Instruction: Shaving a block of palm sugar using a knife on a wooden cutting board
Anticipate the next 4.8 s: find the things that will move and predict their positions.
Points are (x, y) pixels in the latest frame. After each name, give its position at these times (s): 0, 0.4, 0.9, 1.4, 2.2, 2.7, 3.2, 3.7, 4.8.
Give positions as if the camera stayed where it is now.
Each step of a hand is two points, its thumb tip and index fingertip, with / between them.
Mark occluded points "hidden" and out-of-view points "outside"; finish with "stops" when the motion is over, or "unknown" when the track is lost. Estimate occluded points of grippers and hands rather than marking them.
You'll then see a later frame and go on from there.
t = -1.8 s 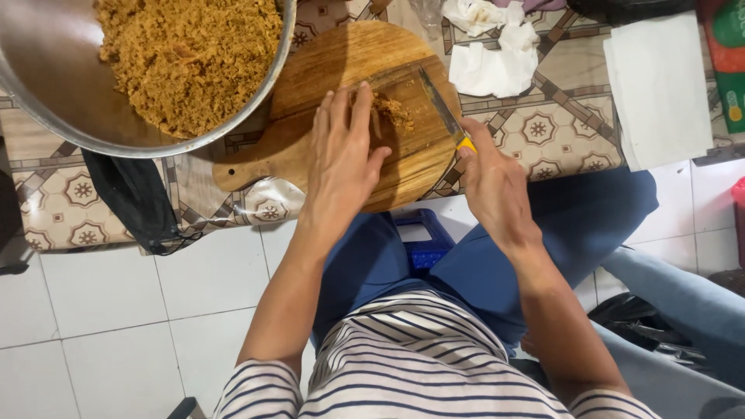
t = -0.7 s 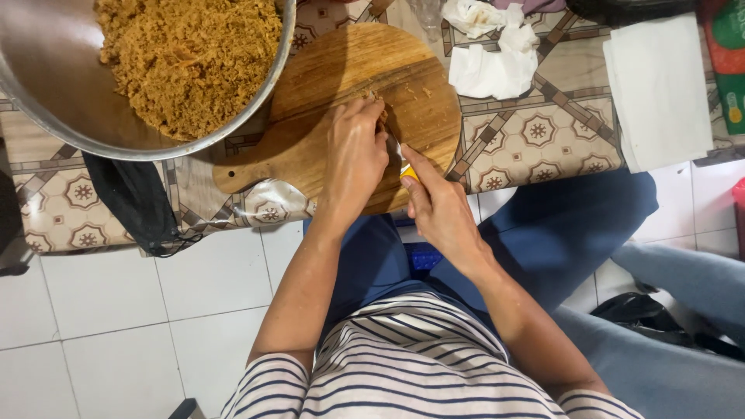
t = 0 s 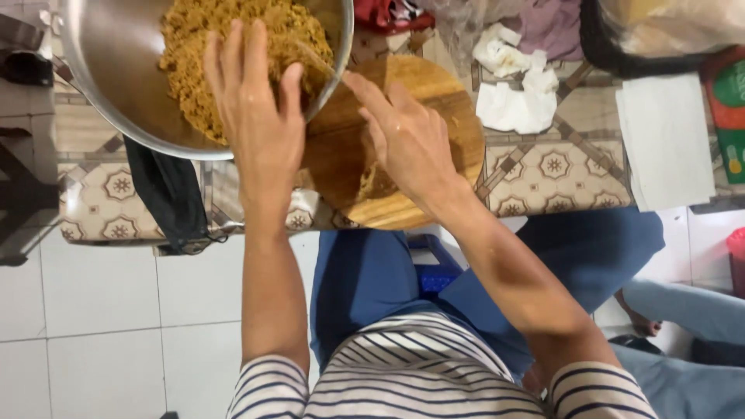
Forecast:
yellow-handled knife: (331, 72) (331, 74) (377, 96) (440, 133) (471, 128) (451, 151) (499, 144) (502, 86) (463, 169)
folded white tissue: (516, 108) (516, 108) (516, 108) (516, 108) (516, 108) (516, 108) (516, 108) (525, 96) (535, 99)
left hand: (291, 60)/(257, 22) (272, 70)/(228, 23) (263, 74)/(221, 29) (275, 68)/(227, 25) (261, 85)/(267, 74) (284, 60)/(267, 64) (284, 62)/(268, 63) (282, 62)/(266, 61) (398, 184)/(362, 148)
right hand: (367, 113)/(346, 77) (391, 109)/(350, 79) (413, 133)/(396, 105) (449, 166)/(448, 131) (487, 141)/(485, 143) (474, 169)/(458, 152) (515, 169)/(509, 148) (510, 113)/(505, 111) (475, 198)/(477, 181)

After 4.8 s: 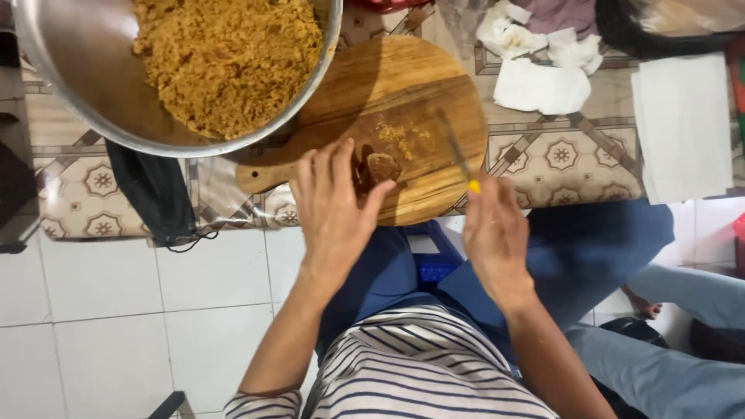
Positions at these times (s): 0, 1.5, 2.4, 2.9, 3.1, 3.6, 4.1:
yellow-handled knife: (461, 163) (401, 165) (394, 165) stops
left hand: (391, 181)/(351, 143) (374, 180)/(350, 120) (375, 182)/(366, 130) (371, 177)/(350, 123) (372, 178)/(353, 124) stops
right hand: (473, 194)/(476, 177) (443, 218)/(410, 169) (439, 213)/(401, 170) (431, 215)/(395, 164) (430, 210)/(397, 166) (436, 211)/(398, 165) (436, 214)/(399, 167)

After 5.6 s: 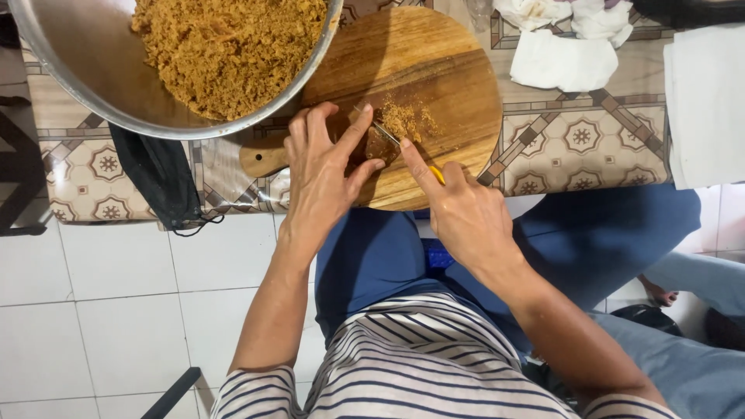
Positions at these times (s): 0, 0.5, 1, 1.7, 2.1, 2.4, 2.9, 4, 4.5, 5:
left hand: (381, 162)/(372, 111) (382, 161)/(354, 100) (385, 164)/(355, 106) (385, 160)/(354, 103) (383, 158)/(358, 105) (384, 159)/(362, 106) (383, 157)/(361, 104) (385, 162)/(365, 111) (386, 160)/(354, 102) (384, 163)/(368, 112)

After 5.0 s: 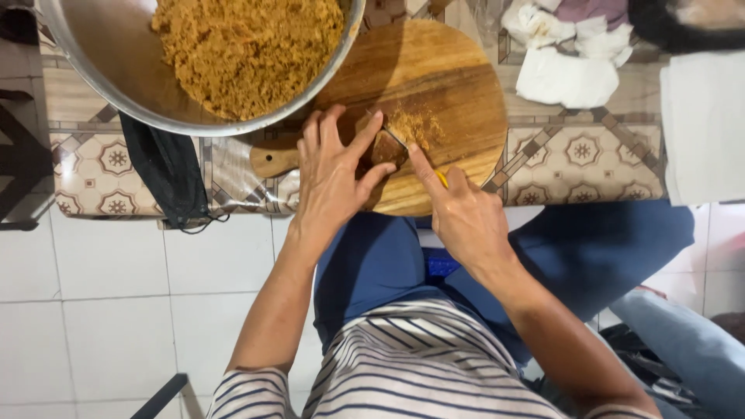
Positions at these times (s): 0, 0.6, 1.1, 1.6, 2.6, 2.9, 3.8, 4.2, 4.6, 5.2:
yellow-handled knife: (407, 148) (404, 139) (409, 145) (406, 139) (404, 137) (411, 145) (405, 137) (414, 144) (402, 133) (400, 136)
left hand: (393, 167)/(380, 117) (392, 162)/(368, 104) (392, 166)/(380, 114) (395, 161)/(370, 99) (395, 156)/(370, 102) (395, 161)/(377, 107) (397, 157)/(376, 101) (398, 161)/(370, 103) stops

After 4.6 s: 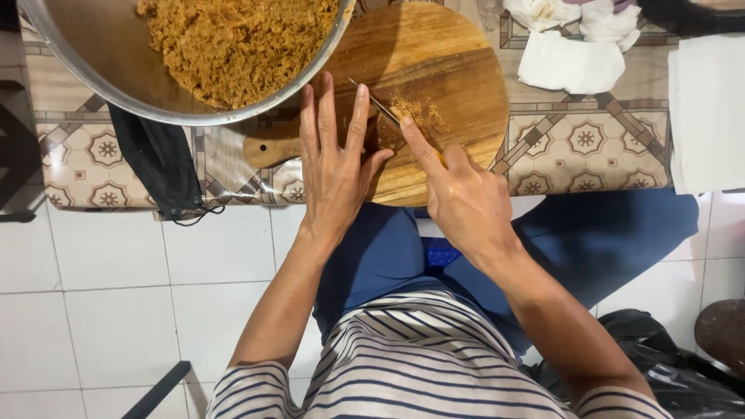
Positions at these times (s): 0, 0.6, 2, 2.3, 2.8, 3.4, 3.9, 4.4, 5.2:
left hand: (396, 143)/(362, 90) (399, 145)/(360, 90) (397, 146)/(370, 90) (397, 146)/(375, 89) (392, 142)/(373, 81) (392, 145)/(371, 77) (396, 142)/(367, 81) (397, 144)/(367, 77) (386, 147)/(360, 67)

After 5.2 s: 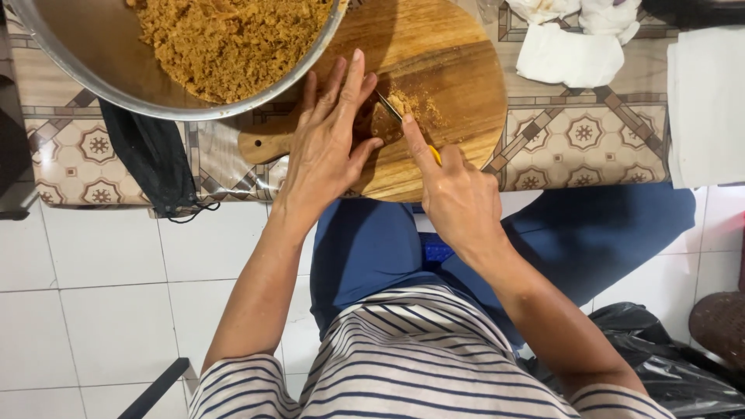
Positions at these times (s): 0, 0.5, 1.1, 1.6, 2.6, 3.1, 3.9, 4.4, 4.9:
yellow-handled knife: (403, 120) (400, 115) (408, 126) (403, 123) (399, 131) (403, 128) (418, 129) (401, 129) (414, 129)
left hand: (383, 142)/(356, 60) (378, 137)/(359, 63) (378, 142)/(365, 65) (391, 151)/(363, 104) (391, 143)/(376, 96) (387, 146)/(382, 96) (390, 154)/(382, 83) (381, 148)/(365, 82) (392, 155)/(380, 80)
right hand: (439, 169)/(410, 124) (435, 166)/(406, 115) (444, 176)/(414, 127) (437, 167)/(410, 124) (446, 180)/(405, 133) (458, 182)/(409, 129) (451, 173)/(424, 129) (440, 181)/(408, 132) (447, 179)/(420, 130)

